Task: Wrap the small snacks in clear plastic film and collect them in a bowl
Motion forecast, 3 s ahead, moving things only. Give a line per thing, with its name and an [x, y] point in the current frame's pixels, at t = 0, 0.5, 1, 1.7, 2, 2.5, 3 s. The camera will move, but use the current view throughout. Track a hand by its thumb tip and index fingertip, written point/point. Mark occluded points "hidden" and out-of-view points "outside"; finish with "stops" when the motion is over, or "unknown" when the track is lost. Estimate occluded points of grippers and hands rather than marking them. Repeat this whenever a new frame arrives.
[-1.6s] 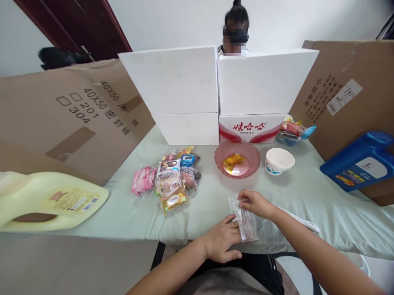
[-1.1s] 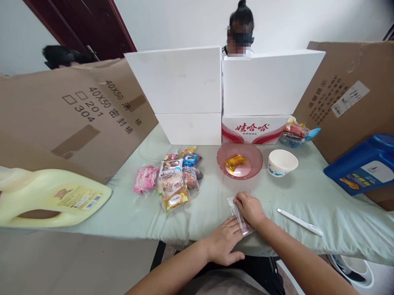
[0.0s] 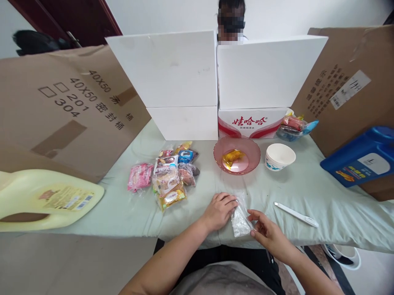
clear plastic film: [241, 219] [241, 218] [238, 210] [241, 206] [235, 208] hidden hidden
left hand: [234, 209]/[240, 205] [234, 214]/[243, 207] [229, 215]/[239, 196] [234, 212]/[236, 203] [233, 215]/[235, 198] stops
right hand: [252, 230]/[247, 213] [251, 240]/[239, 232] [244, 206]/[237, 204] [250, 196]/[246, 191] [241, 216]/[234, 213] [272, 152]/[273, 151] [270, 161]/[273, 165]

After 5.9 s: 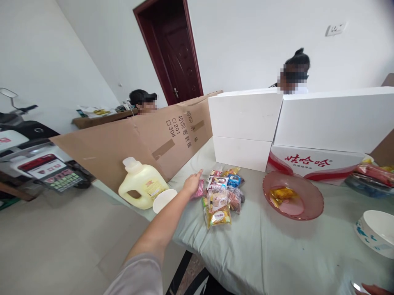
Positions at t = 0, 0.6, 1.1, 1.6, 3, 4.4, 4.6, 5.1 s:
pink snack packets: [198, 189] [199, 187] [250, 195] [288, 257] [291, 252] [287, 252] [289, 254] [279, 249]
clear plastic film: [198, 191] [199, 189] [252, 197] [292, 260] [296, 255] [296, 279] [291, 277] [285, 266]
left hand: [202, 182]/[201, 179] [196, 192]/[198, 185] [235, 206]/[244, 197] [262, 251]/[281, 261] [278, 259]/[272, 237] [273, 266]/[283, 255] [285, 276]/[296, 248] [276, 270]/[282, 241]

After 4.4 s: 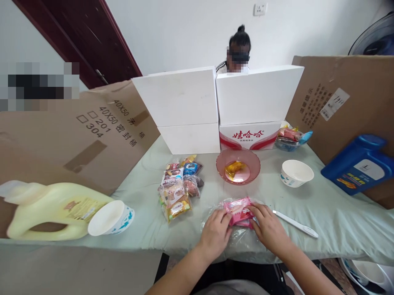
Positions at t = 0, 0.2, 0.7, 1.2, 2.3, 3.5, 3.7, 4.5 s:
pink snack packets: [239, 212] [241, 213] [234, 213] [232, 166] [237, 175] stops
clear plastic film: [240, 231] [238, 231] [233, 226] [222, 221] [238, 226] [234, 215] [230, 213] [243, 220]
left hand: [228, 228]/[234, 217] [238, 231]/[243, 207] [231, 230]/[234, 206] [228, 175]/[231, 166] [236, 219]/[238, 201] [201, 209]/[202, 209] [201, 207]/[201, 200] [238, 228]/[239, 208]
right hand: [252, 220]/[247, 207] [241, 225]/[244, 199] [242, 225]/[247, 198] [242, 227]/[241, 202] [243, 223]/[248, 200] [268, 209]/[266, 204] [258, 199]/[255, 194] [266, 202]/[264, 199]

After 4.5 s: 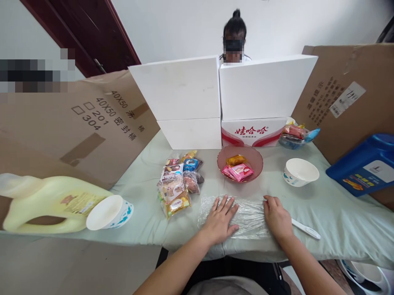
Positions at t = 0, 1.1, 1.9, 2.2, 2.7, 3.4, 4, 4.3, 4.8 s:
clear plastic film: [244, 219] [239, 227] [244, 225] [245, 223] [246, 223] [254, 233] [249, 222] stops
left hand: [238, 226]/[240, 206] [201, 244]/[207, 238] [212, 207]/[213, 209] [216, 208]/[216, 204] [234, 228]/[231, 207] [246, 260]/[257, 254] [243, 254]/[254, 246] [240, 249]/[250, 242] [242, 217]/[243, 215]
right hand: [268, 201]/[266, 198] [278, 253]/[274, 254] [275, 229]/[276, 222] [277, 228]/[278, 219] [258, 245]/[263, 219] [289, 264]/[283, 266] [238, 204]/[237, 199] [238, 201]/[237, 196] [241, 198]/[239, 194]

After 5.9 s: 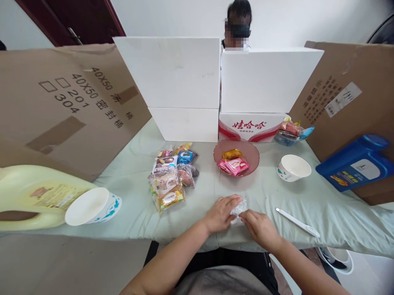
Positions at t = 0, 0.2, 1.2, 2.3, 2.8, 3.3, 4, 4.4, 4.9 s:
white utility knife: [298, 223] [298, 223] [298, 223] [298, 223] [298, 223] [292, 221] [267, 228] [258, 226] [293, 218]
yellow and brown snack packets: [166, 181] [166, 181] [166, 181] [166, 181] [167, 180] [164, 181] [234, 218] stops
clear plastic film: [166, 181] [166, 181] [166, 181] [166, 181] [167, 180] [164, 180] [236, 220] [236, 221] [232, 221]
left hand: [233, 215]/[243, 200] [228, 211]/[238, 194] [220, 203]/[228, 198] [217, 204]/[224, 196] [172, 186]/[158, 174] [164, 186]/[159, 182] [234, 243]/[236, 229] [231, 235]/[233, 219] [217, 209]/[217, 210]
right hand: [244, 218]/[238, 218] [239, 204]/[237, 205] [228, 233]/[228, 206] unknown

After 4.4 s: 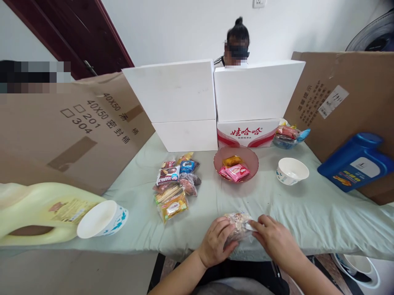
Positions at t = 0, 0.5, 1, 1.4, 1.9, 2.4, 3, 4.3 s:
white utility knife: [260, 232] [298, 222] stops
yellow and brown snack packets: [238, 225] [236, 225] [236, 225] [236, 225] [236, 225] [240, 223] [239, 222] [242, 153]
clear plastic film: [239, 228] [235, 228] [234, 232] [240, 236] [238, 242] [239, 240] [238, 238] [227, 221]
left hand: [235, 242]/[235, 226] [218, 216]/[219, 217] [216, 231]/[222, 226] [217, 224]/[220, 212] [216, 247]/[219, 245] [237, 229]/[238, 220] [232, 236]/[243, 216] [238, 151]/[240, 144]
right hand: [256, 228]/[250, 223] [264, 230]/[261, 214] [262, 236]/[249, 229] [272, 270]/[254, 271] [256, 226]/[248, 223] [253, 219]/[244, 209] stops

